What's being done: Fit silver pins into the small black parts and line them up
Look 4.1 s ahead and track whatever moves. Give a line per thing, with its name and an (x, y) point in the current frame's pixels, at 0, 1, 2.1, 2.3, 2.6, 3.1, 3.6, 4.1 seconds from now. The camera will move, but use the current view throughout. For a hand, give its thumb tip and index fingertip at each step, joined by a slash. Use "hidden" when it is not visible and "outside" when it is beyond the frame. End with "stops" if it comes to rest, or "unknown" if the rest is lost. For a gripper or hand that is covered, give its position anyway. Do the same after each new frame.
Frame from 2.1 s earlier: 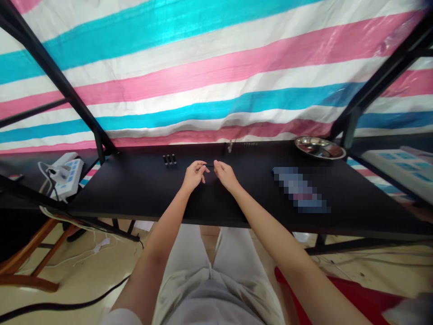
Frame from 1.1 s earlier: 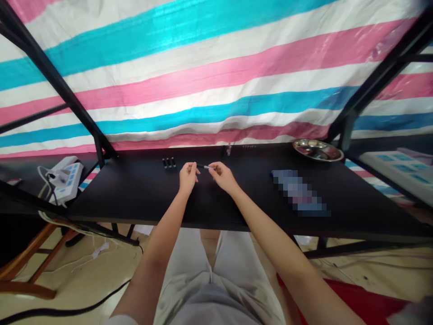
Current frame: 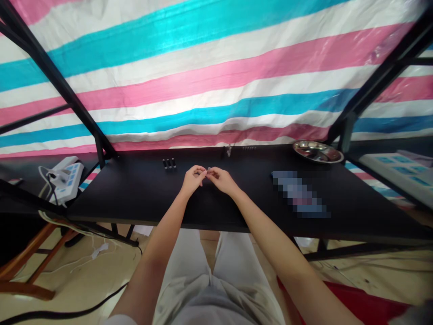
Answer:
small black part: (205, 172) (222, 155) stops
silver pin: (208, 169) hidden (226, 156) stops
silver pin: (175, 167) (175, 167) (175, 167) (175, 167) (175, 167) (175, 167) (180, 166) (185, 166)
left hand: (207, 171)/(205, 172) (200, 174)/(203, 169) (200, 173)/(202, 169) (200, 173)/(202, 169) (198, 173)/(200, 170) (192, 169)/(193, 164) (175, 162)/(172, 157) (183, 159)/(182, 159)
right hand: (207, 176)/(206, 175) (222, 158)/(223, 158) (227, 158)/(228, 159) (226, 159)/(228, 158) (228, 162)/(231, 158) (218, 167)/(215, 161) (215, 170)/(211, 165) (215, 170)/(211, 166)

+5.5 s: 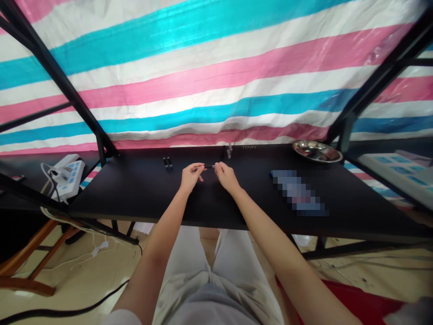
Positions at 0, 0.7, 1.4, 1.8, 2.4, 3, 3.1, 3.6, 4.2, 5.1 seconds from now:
small black part: (206, 167) (207, 167) (204, 170) (205, 173) (222, 157) stops
silver pin: (213, 166) (212, 165) (208, 167) (209, 170) hidden hidden hidden (229, 157) stops
left hand: (204, 166)/(204, 165) (207, 169)/(206, 168) (207, 168)/(206, 169) (207, 169)/(205, 170) (201, 173)/(204, 173) (203, 173)/(205, 173) (202, 173)/(205, 173) (203, 173)/(206, 174) (202, 173)/(205, 173) (177, 161)/(171, 149)
right hand: (216, 164)/(217, 174) (219, 161)/(214, 167) (205, 175)/(204, 175) (205, 177)/(209, 179) (223, 158)/(224, 159) (221, 158)/(223, 159) (222, 159)/(223, 159) (228, 160)/(229, 159) (228, 162)/(229, 161) (219, 170)/(217, 171)

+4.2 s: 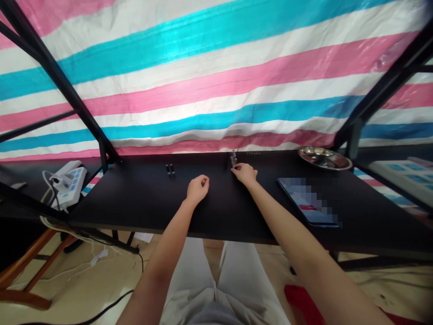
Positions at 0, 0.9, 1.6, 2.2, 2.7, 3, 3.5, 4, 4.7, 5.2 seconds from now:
small black part: (171, 168) hidden (172, 166) (205, 165) (207, 174) (211, 177) (213, 178) (213, 179) (212, 179) (210, 178)
silver pin: (173, 172) hidden (173, 172) (213, 166) (215, 172) (219, 177) (220, 178) (220, 178) (218, 178) (215, 179)
left hand: (207, 182)/(210, 181) (181, 168)/(174, 156) (172, 168)/(174, 166) (202, 165)/(203, 163) (203, 176)/(203, 174) (207, 179)/(208, 176) (208, 181)/(210, 178) (209, 181)/(210, 179) (207, 178)/(207, 183) (206, 177)/(206, 183)
right hand: (232, 169)/(233, 168) (224, 178)/(222, 179) (224, 178)/(221, 179) (224, 176)/(221, 177) (225, 174)/(222, 178) (222, 176)/(221, 183) (222, 176)/(223, 185) (222, 175)/(224, 185) (222, 177)/(221, 183) (216, 182)/(214, 178)

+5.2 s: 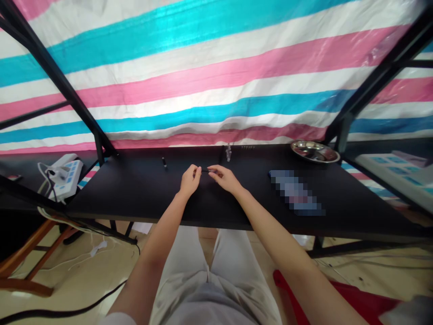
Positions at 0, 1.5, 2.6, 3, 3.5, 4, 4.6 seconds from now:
small black part: (204, 170) (194, 168) (209, 167) (220, 161) stops
silver pin: (209, 171) (206, 170) (228, 161) stops
left hand: (200, 169)/(200, 174) (199, 167)/(197, 169) (211, 171)/(210, 172) (221, 162)/(219, 163) (222, 163)/(220, 163) (215, 166)/(213, 166) (171, 165)/(159, 163)
right hand: (209, 174)/(208, 170) (211, 174)/(210, 173) (228, 163)/(228, 163) (229, 163)/(229, 163) (229, 162)/(229, 162) (229, 165)/(232, 162) (226, 164)/(226, 167)

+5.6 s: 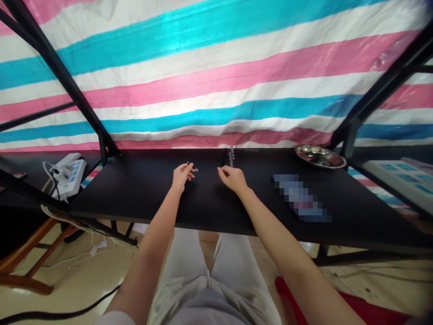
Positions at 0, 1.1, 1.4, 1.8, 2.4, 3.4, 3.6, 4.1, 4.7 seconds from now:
small black part: (189, 167) (208, 172) (208, 172) (206, 173) (205, 172) (202, 167) (202, 168) (198, 167) (225, 167)
silver pin: (196, 170) (214, 172) (213, 172) (212, 173) (210, 172) (209, 171) (209, 173) (230, 167) (232, 167)
left hand: (193, 164)/(193, 166) (207, 172)/(207, 171) (206, 169)/(205, 173) (204, 167)/(201, 178) (203, 166)/(196, 179) (206, 170)/(206, 168) (206, 170)/(205, 167) (202, 169)/(201, 168) (228, 169)/(225, 169)
right hand: (219, 170)/(220, 175) (214, 170)/(214, 176) (213, 170)/(213, 177) (212, 170)/(212, 178) (212, 171)/(212, 178) (211, 175)/(208, 173) (210, 176)/(208, 174) (229, 170)/(229, 169) (232, 168)/(233, 170)

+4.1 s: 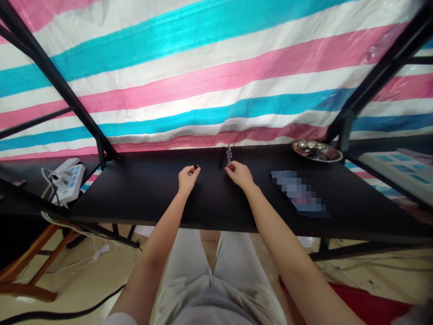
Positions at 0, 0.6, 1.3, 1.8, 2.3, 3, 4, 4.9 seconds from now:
small black part: (195, 167) (222, 165) (222, 167) (222, 167) (219, 167) stops
left hand: (199, 169)/(198, 168) (225, 167)/(222, 168) (217, 173)/(214, 165) (223, 174)/(224, 161) (218, 172)/(219, 170) (215, 165)/(215, 164) (218, 166)/(220, 162) (220, 168)/(219, 165)
right hand: (226, 168)/(226, 168) (229, 167)/(230, 168) (232, 170)/(234, 169) (231, 171)/(234, 169) (231, 170)/(232, 168) (225, 169)/(226, 169) (221, 171)/(223, 173) (218, 170)/(222, 174)

